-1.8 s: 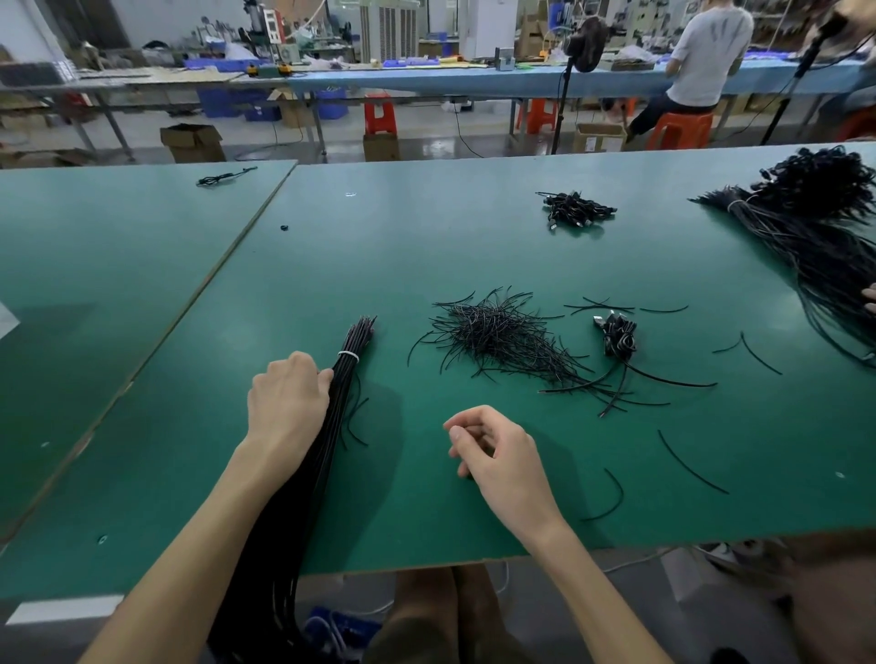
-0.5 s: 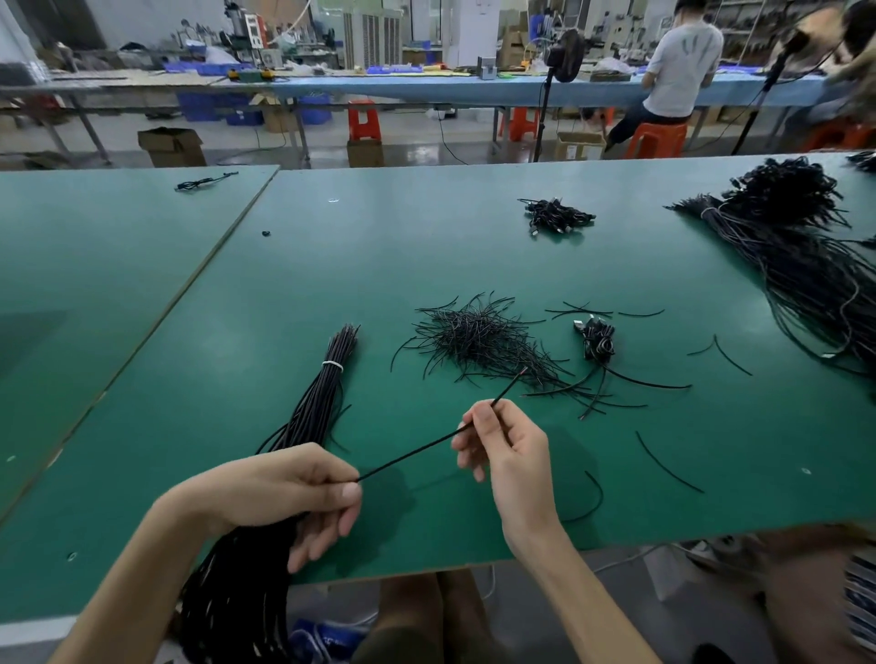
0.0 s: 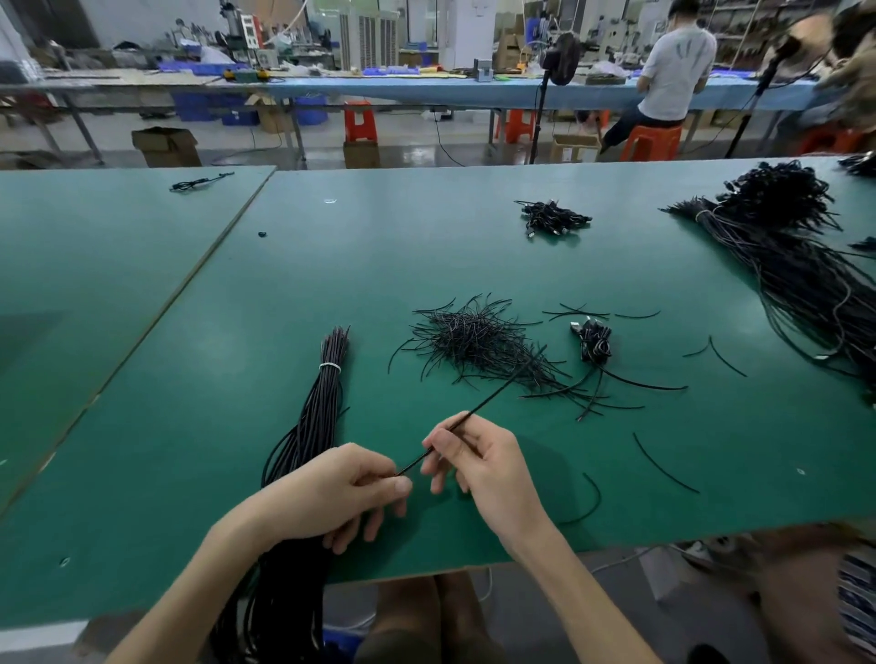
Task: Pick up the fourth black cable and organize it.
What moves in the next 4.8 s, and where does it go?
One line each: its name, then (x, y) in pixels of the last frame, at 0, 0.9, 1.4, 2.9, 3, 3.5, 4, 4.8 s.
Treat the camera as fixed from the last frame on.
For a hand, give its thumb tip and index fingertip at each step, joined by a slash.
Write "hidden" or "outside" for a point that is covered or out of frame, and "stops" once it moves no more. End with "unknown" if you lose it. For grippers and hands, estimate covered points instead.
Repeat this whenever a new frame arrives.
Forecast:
black USB cable: (415, 463) (468, 400) (506, 366) (524, 408) (500, 420) (503, 418) (500, 421) (527, 408)
left hand: (408, 483)/(392, 514) (432, 432)/(422, 475) (439, 427)/(429, 472) (400, 497)/(384, 547) (403, 467)/(396, 516) (380, 345)/(390, 345) (354, 330)/(367, 335) (456, 412)/(438, 448)
right hand: (436, 431)/(431, 447) (453, 416)/(447, 430) (446, 417)/(434, 430) (497, 397)/(477, 424) (475, 403)/(462, 428) (475, 406)/(464, 432) (475, 409)/(464, 435) (505, 407)/(486, 409)

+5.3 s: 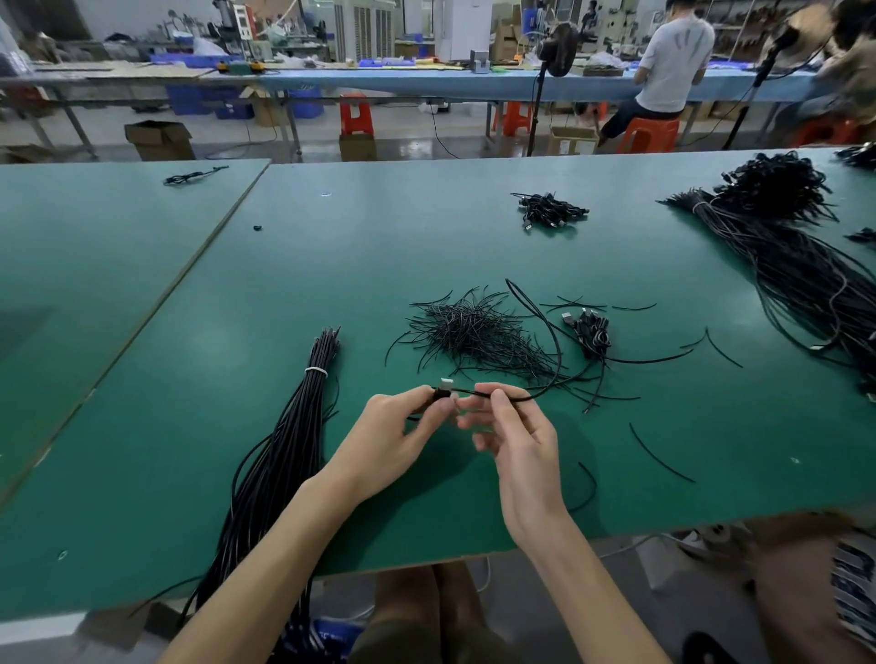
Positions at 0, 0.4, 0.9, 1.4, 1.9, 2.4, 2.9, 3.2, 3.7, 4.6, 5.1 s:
black USB cable: (520, 398) (512, 402) (507, 403) (484, 420) (463, 410) (436, 427) (466, 411) (451, 404) (447, 406) (426, 406) (415, 401)
left hand: (448, 401)/(455, 408) (454, 408)/(466, 395) (451, 412)/(469, 374) (407, 359)/(450, 376) (395, 348)/(455, 356) (384, 341)/(381, 393) (450, 423)/(437, 433) (447, 416)/(457, 385) (439, 392)/(459, 390) (388, 350)/(412, 379) (386, 357)/(393, 359)
right hand: (496, 396)/(477, 395) (471, 401)/(468, 399) (475, 400)/(463, 395) (447, 415)/(426, 388) (463, 410)/(438, 396) (461, 403)/(445, 420) (487, 388)/(466, 410) (480, 400)/(453, 401) (468, 411)/(442, 399) (458, 413)/(447, 430) (461, 409)/(456, 429)

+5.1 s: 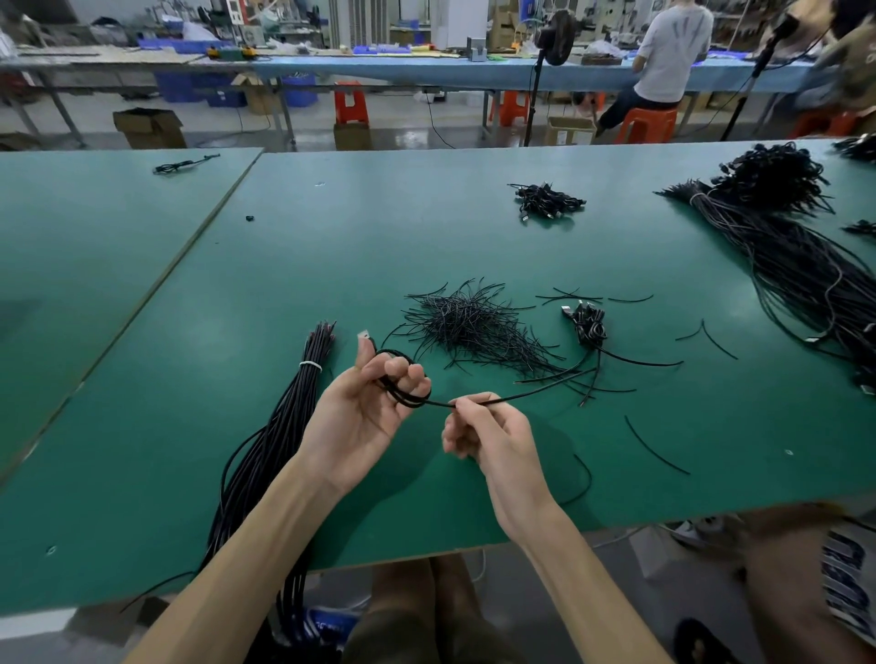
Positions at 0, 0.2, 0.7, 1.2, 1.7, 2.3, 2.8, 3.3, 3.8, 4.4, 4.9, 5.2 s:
black USB cable: (411, 394) (395, 390) (416, 403) (429, 386) (413, 399) (400, 387) (423, 395) (428, 409) (429, 413) (433, 407) (439, 399) (440, 404)
left hand: (382, 350)/(388, 352) (361, 347)/(358, 343) (415, 365)/(410, 414) (432, 394)/(437, 393) (396, 347)/(419, 381) (359, 336)/(364, 370) (399, 354)/(399, 399) (421, 367)/(421, 410) (420, 370)/(423, 418) (417, 370)/(425, 413) (439, 397)/(442, 396) (435, 400)/(443, 398)
right hand: (458, 402)/(452, 422) (427, 422)/(432, 437) (476, 392)/(457, 406) (468, 400)/(470, 402) (423, 418)/(427, 429) (444, 402)/(422, 433) (435, 412)/(443, 403) (452, 408)/(441, 405) (457, 404)/(443, 387) (424, 425)/(438, 374) (449, 415)/(449, 377) (446, 417)/(446, 381)

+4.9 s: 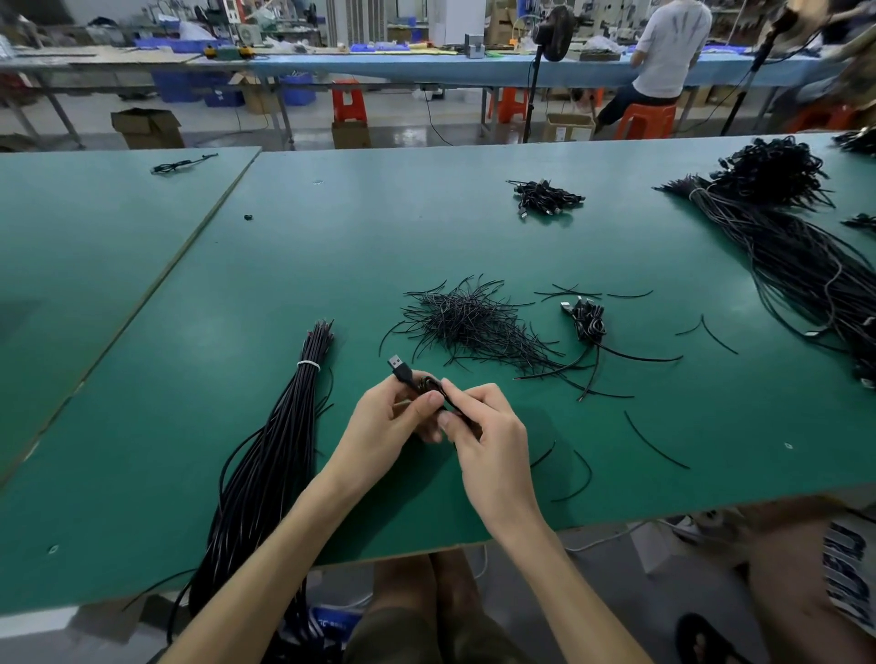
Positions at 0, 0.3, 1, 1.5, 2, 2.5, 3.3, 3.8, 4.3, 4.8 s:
black USB cable: (438, 396) (439, 400) (411, 399) (414, 402) (421, 390) (455, 359) (464, 351) (452, 363) (443, 367) (441, 372)
black twist tie: hidden hidden hidden hidden hidden hidden (408, 328) (448, 377) (443, 379) (437, 378)
left hand: (437, 394)/(441, 392) (434, 397)/(442, 395) (399, 394)/(411, 395) (396, 392)/(413, 392) (421, 380)/(419, 387) (445, 309)/(434, 321) (408, 322)/(404, 334) (449, 376)/(445, 384) (447, 378)/(454, 337) (441, 373)/(454, 329)
right hand: (448, 412)/(448, 374) (445, 414)/(445, 378) (418, 409)/(427, 411) (417, 408)/(431, 418) (425, 399)/(442, 422) (460, 369)/(459, 408) (465, 361)/(459, 398) (460, 368)/(452, 406) (453, 377)/(441, 407) (449, 378)/(444, 413)

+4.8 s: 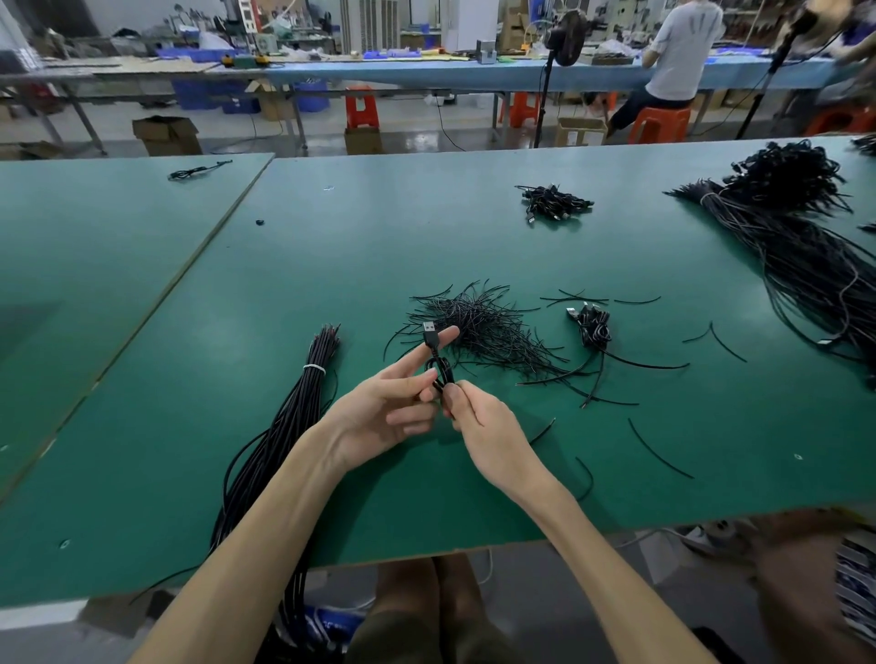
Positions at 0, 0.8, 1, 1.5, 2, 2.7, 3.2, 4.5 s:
black twist tie: (439, 383) (448, 386) (447, 386) (447, 387) (452, 391) (457, 399) (455, 399) (445, 394)
left hand: (442, 378)/(457, 335) (451, 382)/(461, 352) (446, 382)/(458, 348) (446, 389)/(466, 363) (453, 395)/(470, 355) (467, 406)/(476, 369) (454, 403)/(457, 388) (438, 393)/(434, 405)
right hand: (451, 383)/(446, 417) (453, 381)/(442, 414) (452, 382)/(443, 417) (453, 382)/(441, 415) (458, 381)/(449, 420) (460, 382)/(471, 421) (464, 383)/(467, 422) (453, 393)/(453, 409)

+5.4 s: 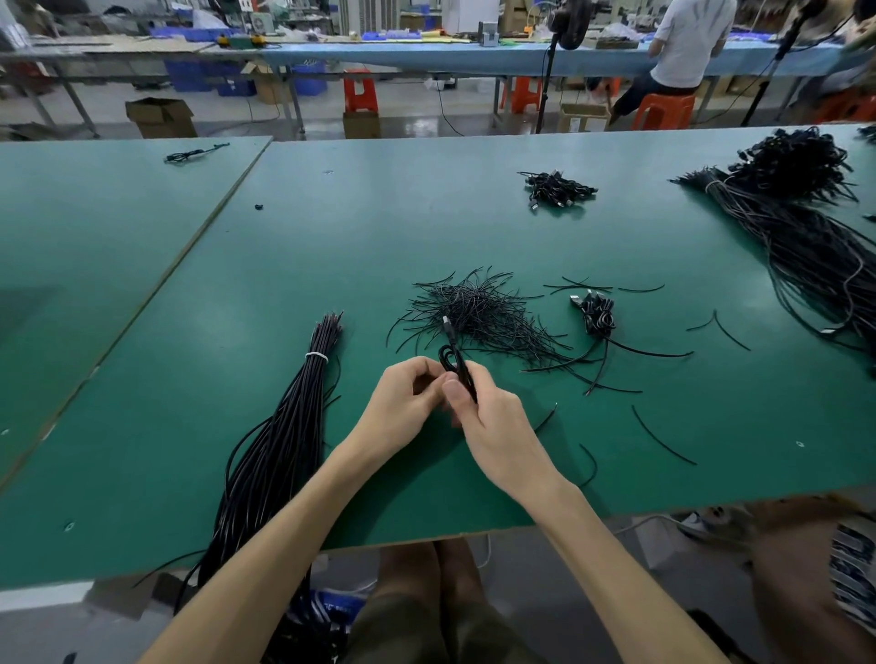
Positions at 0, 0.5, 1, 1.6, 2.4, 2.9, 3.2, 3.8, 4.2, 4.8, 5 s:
left hand: (448, 377)/(449, 388) (448, 387)/(450, 393) (453, 382)/(457, 390) (456, 367)/(457, 387) (453, 371)/(453, 390) (448, 376)/(449, 369) (452, 382)/(459, 372) (456, 380)/(457, 379) (451, 374)/(444, 387) (451, 378)/(445, 397) (452, 371)/(452, 378)
right hand: (448, 378)/(444, 380) (471, 377)/(448, 382) (469, 375)/(448, 369) (468, 374)/(443, 369) (461, 394)/(460, 381) (470, 381)/(457, 400) (471, 378)/(454, 390) (471, 379)/(461, 401) (468, 378)/(461, 396) (467, 376)/(464, 352) (458, 381)/(462, 343)

